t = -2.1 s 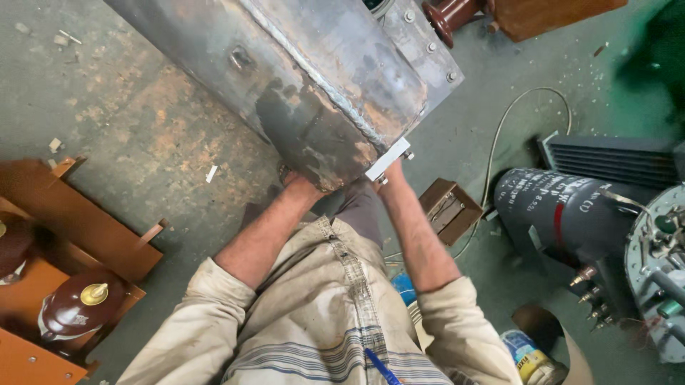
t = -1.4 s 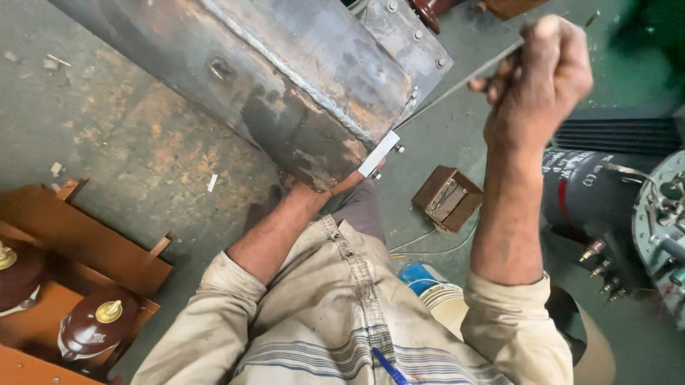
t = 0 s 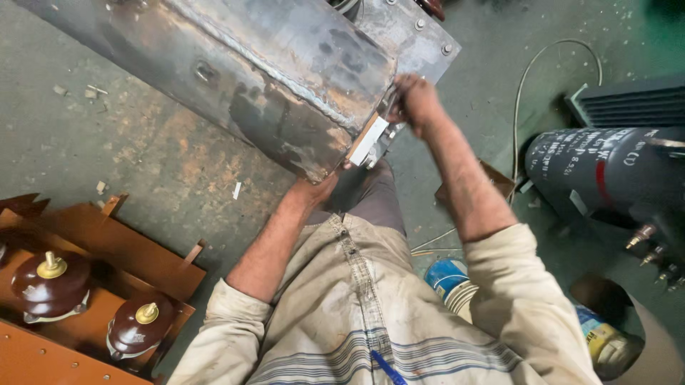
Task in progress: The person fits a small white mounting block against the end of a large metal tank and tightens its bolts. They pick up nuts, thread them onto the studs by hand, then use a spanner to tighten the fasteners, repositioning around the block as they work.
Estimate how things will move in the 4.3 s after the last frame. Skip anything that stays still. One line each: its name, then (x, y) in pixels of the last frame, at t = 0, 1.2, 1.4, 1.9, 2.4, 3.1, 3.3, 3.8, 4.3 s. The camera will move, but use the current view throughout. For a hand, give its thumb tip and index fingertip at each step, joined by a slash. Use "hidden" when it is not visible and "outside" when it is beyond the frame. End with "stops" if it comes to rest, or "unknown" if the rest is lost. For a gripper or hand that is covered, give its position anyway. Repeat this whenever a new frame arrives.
steel ring spanner: (392, 107) (369, 157) (374, 161) (386, 175) (310, 187) (310, 181) (310, 181) (308, 178) (313, 176)
steel hex bolt: (391, 134) (391, 134) (391, 134) (391, 134) (385, 137) (376, 139) (381, 139) (387, 137) (379, 140)
left hand: (354, 160)/(351, 148) (349, 162)/(356, 166) (353, 167)/(352, 163) (372, 175)/(379, 162) (321, 194)/(328, 192) (321, 187)/(329, 179) (321, 187)/(328, 178) (320, 187)/(327, 183) (324, 187)/(330, 186)
right hand: (398, 77)/(391, 80) (363, 108)/(355, 112) (351, 155)/(338, 155) (353, 163)/(345, 159) (373, 137)/(378, 133) (375, 116)/(359, 133) (386, 128)/(371, 131) (379, 140)/(376, 133) (374, 138)/(374, 131)

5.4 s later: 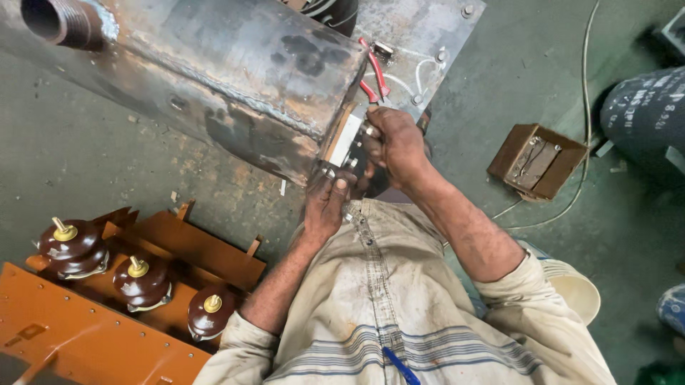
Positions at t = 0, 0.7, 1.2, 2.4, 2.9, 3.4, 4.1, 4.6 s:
steel ring spanner: (330, 174) (342, 179) (394, 189) (476, 37) (396, 118) (447, 183) (502, 98) (480, 114)
left hand: (344, 182)/(353, 180) (356, 184)/(365, 185) (418, 198)/(422, 179) (367, 136)/(378, 117) (377, 166)/(378, 150) (404, 145)/(437, 126) (392, 138)/(411, 125) (397, 138)/(420, 116)
right hand: (370, 109)/(366, 138) (370, 114)/(373, 113) (423, 201)/(415, 192) (454, 73)/(430, 41) (401, 123)/(386, 125) (438, 211)/(424, 221) (493, 86)/(493, 69) (437, 99)/(488, 98)

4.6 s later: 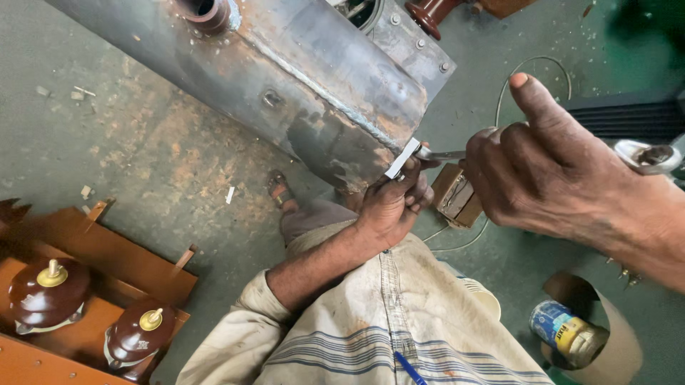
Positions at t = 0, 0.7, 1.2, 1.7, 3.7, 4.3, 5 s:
steel ring spanner: (514, 156) (407, 144) (418, 230) (415, 121) (379, 185) (446, 91) (402, 156)
steel hex bolt: (422, 152) (426, 155) (429, 158) (412, 142) (408, 149) (405, 138) (408, 145)
left hand: (408, 162)/(424, 148) (357, 208)/(365, 199) (348, 213)/(357, 204) (325, 213)/(332, 203) (308, 207)/(308, 196) (323, 226)/(323, 214) (330, 233)/(331, 222)
right hand: (484, 140)/(519, 146) (376, 146)/(389, 136) (418, 292)/(428, 283) (431, 94)/(429, 85) (380, 189)/(379, 175) (477, 41)/(479, 30) unknown

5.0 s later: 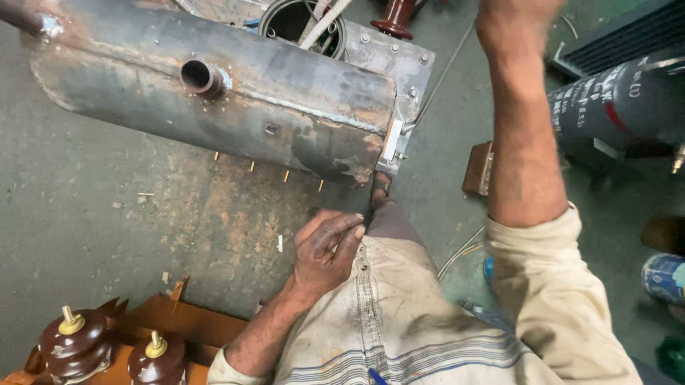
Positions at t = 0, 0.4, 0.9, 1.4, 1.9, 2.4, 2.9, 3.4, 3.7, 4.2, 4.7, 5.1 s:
steel ring spanner: (409, 147) (398, 186) (435, 61) (406, 199) (433, 73) (399, 191) (438, 195) (440, 145) (431, 123) (450, 112) (427, 117) (403, 157)
left hand: (360, 230)/(356, 219) (346, 236)/(344, 226) (371, 236)/(368, 226) (363, 229)/(364, 219) (376, 233)/(376, 223) (371, 232)/(371, 222) (385, 224)/(384, 212) (396, 187)/(391, 174) (382, 178)/(380, 167) (380, 175)/(389, 171) (381, 177)/(385, 171) (385, 200)/(389, 187)

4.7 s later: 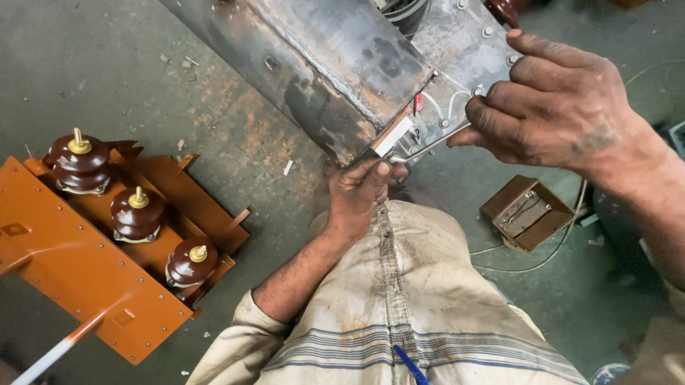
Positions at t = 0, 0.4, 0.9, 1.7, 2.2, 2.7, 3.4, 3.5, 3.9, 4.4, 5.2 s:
steel ring spanner: (455, 133) (425, 155) (386, 238) (379, 223) (452, 141) (455, 189) (416, 213) (476, 163) (397, 185) (496, 119) (470, 142)
steel hex bolt: (393, 157) (412, 161) (393, 164) (402, 163) (427, 156) (328, 175) (328, 175) (346, 171) (408, 160) (400, 158) (346, 181)
left hand: (385, 166)/(395, 162) (377, 189)/(389, 179) (374, 196)/(398, 186) (361, 179)/(376, 180) (343, 186)/(359, 186) (365, 198)/(374, 201) (367, 194)/(379, 196) (365, 196)/(377, 197) (350, 189)/(361, 190) (358, 199)/(369, 201) (360, 204)/(369, 207)
right hand: (459, 132)/(478, 102) (412, 163)/(433, 135) (362, 300)/(362, 316) (328, 281)/(337, 279) (467, 110)/(483, 92) (490, 185)/(508, 197) (444, 250)/(450, 247) (548, 157)/(530, 153) (380, 199)/(387, 182) (639, 17)/(608, 29) (595, 170)/(645, 145)

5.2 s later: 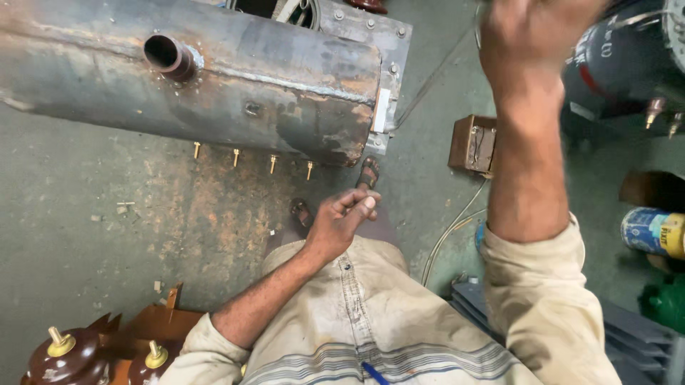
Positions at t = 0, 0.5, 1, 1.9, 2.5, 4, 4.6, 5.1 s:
steel ring spanner: (437, 71) (382, 188) (393, 143) (411, 70) (373, 143) (402, 78) (383, 79) (368, 204)
left hand: (368, 204)/(376, 202) (344, 202)/(351, 199) (359, 209)/(366, 205) (366, 214)/(372, 211) (357, 185)/(363, 182) (363, 167)/(358, 160) (361, 178)/(360, 174) (339, 200)/(337, 200)
right hand: (539, 23)/outside (379, 229)/(381, 206) unknown

